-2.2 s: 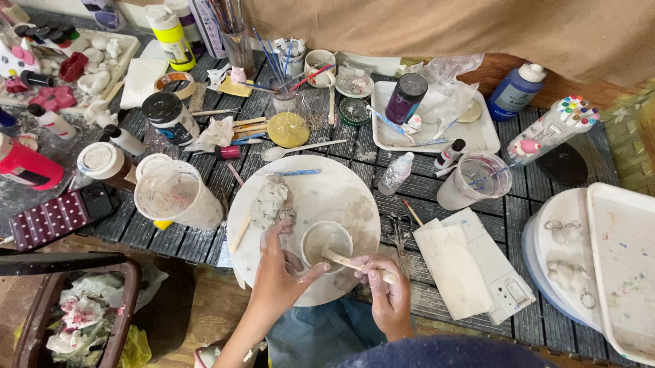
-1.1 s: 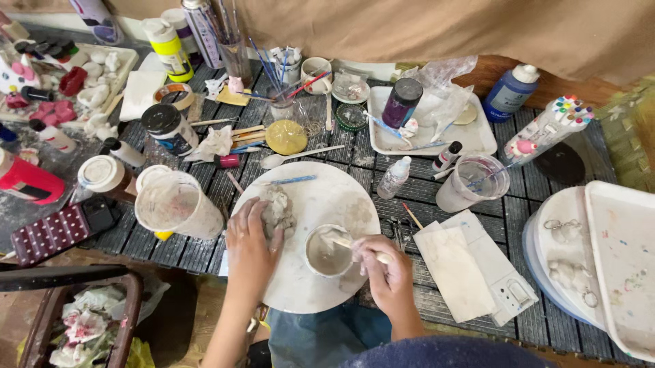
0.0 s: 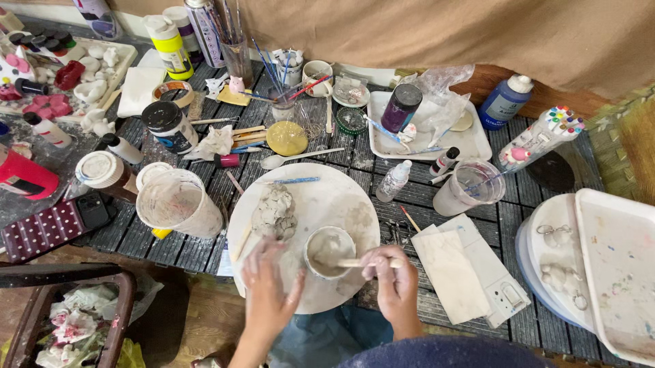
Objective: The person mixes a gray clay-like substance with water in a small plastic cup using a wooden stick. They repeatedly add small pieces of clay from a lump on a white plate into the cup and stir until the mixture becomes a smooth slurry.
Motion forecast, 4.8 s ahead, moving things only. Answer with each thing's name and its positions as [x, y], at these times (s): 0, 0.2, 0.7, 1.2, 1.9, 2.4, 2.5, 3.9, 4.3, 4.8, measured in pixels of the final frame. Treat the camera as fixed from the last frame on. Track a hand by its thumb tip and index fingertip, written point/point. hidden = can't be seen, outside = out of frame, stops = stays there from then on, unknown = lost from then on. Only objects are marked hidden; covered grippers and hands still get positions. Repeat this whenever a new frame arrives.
flat wooden stirring stick: [360, 263] [358, 252] [370, 263] [355, 267] [346, 273] [351, 282] [352, 266] [359, 265] [351, 259] [356, 256]
left hand: [305, 269]/[284, 243] [300, 272]/[286, 253] [282, 292]/[282, 280] stops
right hand: [377, 254]/[368, 255] [368, 259]/[364, 256] [391, 270]/[385, 264] [362, 276]/[365, 271] [350, 283]/[345, 280] [364, 277]/[353, 278] [368, 276]/[360, 274] [370, 257]/[359, 264] [367, 261]/[369, 261] [374, 257]/[365, 253]

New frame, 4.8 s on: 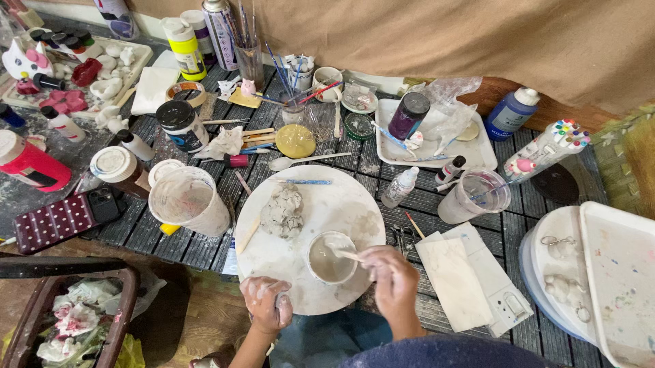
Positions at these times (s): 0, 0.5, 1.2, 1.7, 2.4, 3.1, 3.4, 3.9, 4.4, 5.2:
flat wooden stirring stick: [360, 259] [365, 265] [381, 254] [381, 255] [379, 255] [373, 259] [372, 258] [380, 268] [354, 269] [367, 260]
right hand: [378, 260]/[369, 255] [390, 257]/[376, 260] [418, 250]/[403, 253] [418, 253]/[406, 254] [410, 254]/[402, 248] [420, 258]/[406, 256] [416, 260]/[404, 254] [408, 270]/[399, 266] [371, 272]/[361, 271] [382, 257]/[374, 255]

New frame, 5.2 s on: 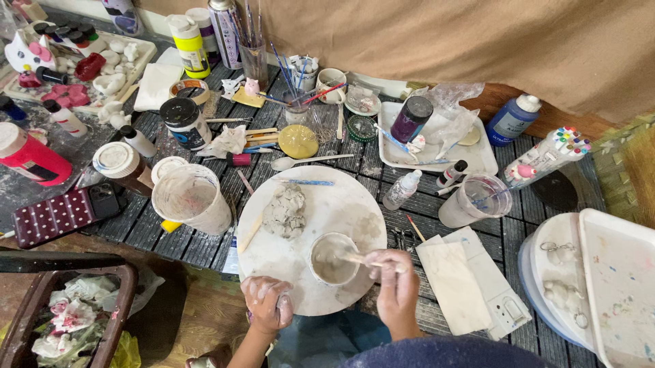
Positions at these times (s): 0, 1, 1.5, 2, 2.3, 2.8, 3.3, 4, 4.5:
flat wooden stirring stick: [368, 262] [361, 268] [356, 262] [357, 257] [355, 261] [361, 253] [371, 260] [382, 263] [389, 259]
right hand: [384, 260]/[376, 257] [376, 260]/[362, 261] [371, 261]/[362, 264] [374, 261]/[365, 264] [367, 262]/[357, 266] [373, 253]/[362, 253] [385, 253]/[372, 261] [393, 257]/[384, 255] [424, 261]/[417, 259]

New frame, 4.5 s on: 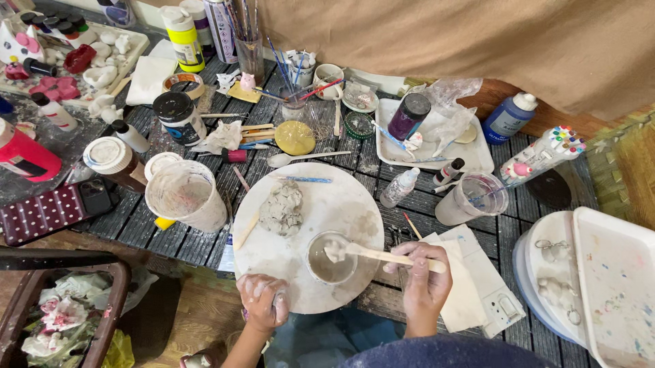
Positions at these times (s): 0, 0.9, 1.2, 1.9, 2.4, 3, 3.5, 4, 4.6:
flat wooden stirring stick: [387, 257] [384, 255] [385, 258] [373, 258] [355, 271] [362, 260] [380, 260] [384, 262] [371, 269]
left hand: [283, 293]/[284, 282] [283, 293]/[284, 282] [284, 293]/[285, 282] [283, 293]/[284, 282] [283, 294]/[284, 283] [284, 294]/[286, 282] [284, 294]/[285, 282] [284, 293]/[285, 281] [305, 297]/[292, 275]
right hand: [422, 259]/[414, 257] [435, 252]/[416, 255] [431, 256]/[413, 261] [417, 268]/[404, 270] [392, 265]/[377, 282] [414, 264]/[398, 271] [435, 261]/[419, 270] [446, 266]/[428, 271] [432, 286]/[410, 288]

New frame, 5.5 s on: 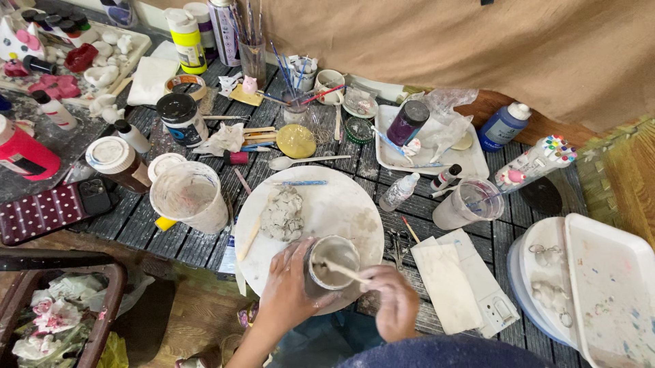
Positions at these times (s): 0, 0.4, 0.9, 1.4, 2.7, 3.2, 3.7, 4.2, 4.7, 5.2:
flat wooden stirring stick: [346, 272] [358, 277] [378, 266] [356, 264] [346, 256] [354, 246] [361, 240] [351, 258] [350, 247] [350, 239]
small plastic cup of gray slurry: [333, 265] [330, 271] [337, 265] [311, 267] [319, 248] stops
left hand: [337, 295]/[307, 238] [328, 307]/[305, 239] [344, 298]/[307, 245] [313, 295]/[286, 248] [307, 269]/[282, 219] [305, 270]/[283, 221] [305, 268]/[283, 221] [301, 266]/[283, 220] [297, 261]/[281, 222] [313, 281]/[290, 225]
right hand: [379, 283]/[368, 281] [393, 284]/[381, 281] [392, 276]/[390, 268] [360, 266]/[363, 261] [354, 266]/[349, 261] [365, 252]/[358, 249] [374, 244]/[365, 249] [368, 254]/[359, 254] [363, 247]/[357, 247] [365, 245]/[359, 244]

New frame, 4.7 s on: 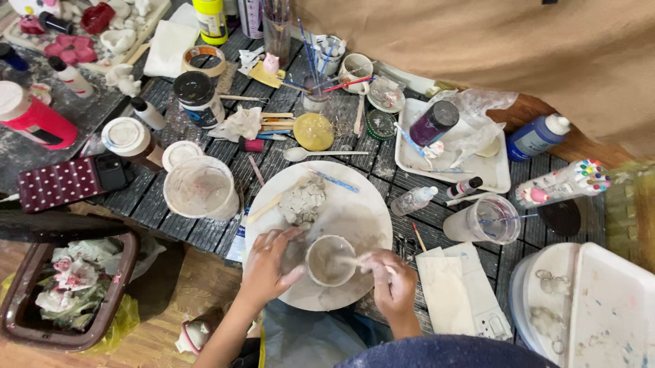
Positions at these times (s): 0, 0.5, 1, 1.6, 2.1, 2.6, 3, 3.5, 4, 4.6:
flat wooden stirring stick: [360, 264] [362, 257] [382, 267] [411, 263] [399, 253] [359, 214] [339, 200] [371, 222] [362, 246] [362, 246]
white plastic spoon: [321, 153] [321, 153] [321, 153] [321, 153] [321, 153] [321, 153] [321, 153] [321, 153] [326, 156] [342, 129]
left hand: [309, 270]/[297, 229] [322, 289]/[306, 233] [320, 288]/[307, 233] [319, 285]/[304, 231] [320, 284]/[305, 233] [320, 297]/[306, 232] [313, 281]/[292, 225] [310, 277]/[291, 224] [306, 279]/[289, 225] [304, 276]/[292, 222]
right hand: [373, 262]/[367, 263] [375, 263]/[369, 260] [411, 273]/[402, 271] [447, 265]/[434, 267] [428, 245]/[417, 241] [400, 223]/[388, 219] [368, 201]/[361, 200] [396, 237]/[392, 236] [363, 157]/[356, 150] [362, 136]/[365, 133]

